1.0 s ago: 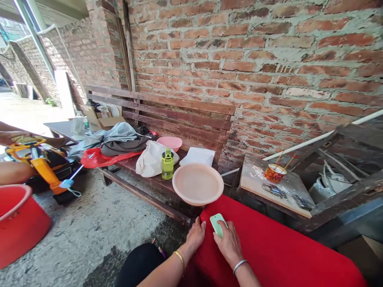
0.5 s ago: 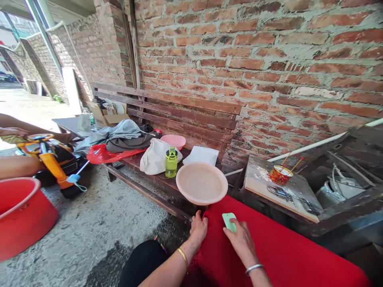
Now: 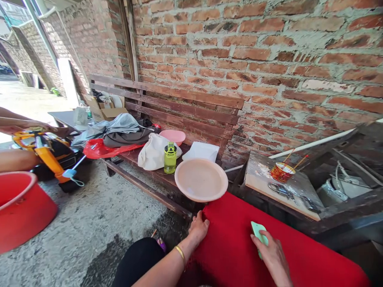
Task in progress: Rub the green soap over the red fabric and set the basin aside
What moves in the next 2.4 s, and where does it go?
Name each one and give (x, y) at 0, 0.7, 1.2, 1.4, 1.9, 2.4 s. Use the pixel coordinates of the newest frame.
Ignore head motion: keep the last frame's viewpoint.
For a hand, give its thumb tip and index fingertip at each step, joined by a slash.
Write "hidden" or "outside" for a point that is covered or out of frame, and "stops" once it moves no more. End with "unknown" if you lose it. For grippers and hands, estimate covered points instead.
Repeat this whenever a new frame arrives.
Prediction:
light green soap bar: (260, 234) (292, 255) (264, 261) outside outside outside
right hand: (253, 231)/(252, 230) (285, 257)/(291, 254) (262, 275)/(263, 261) outside outside outside

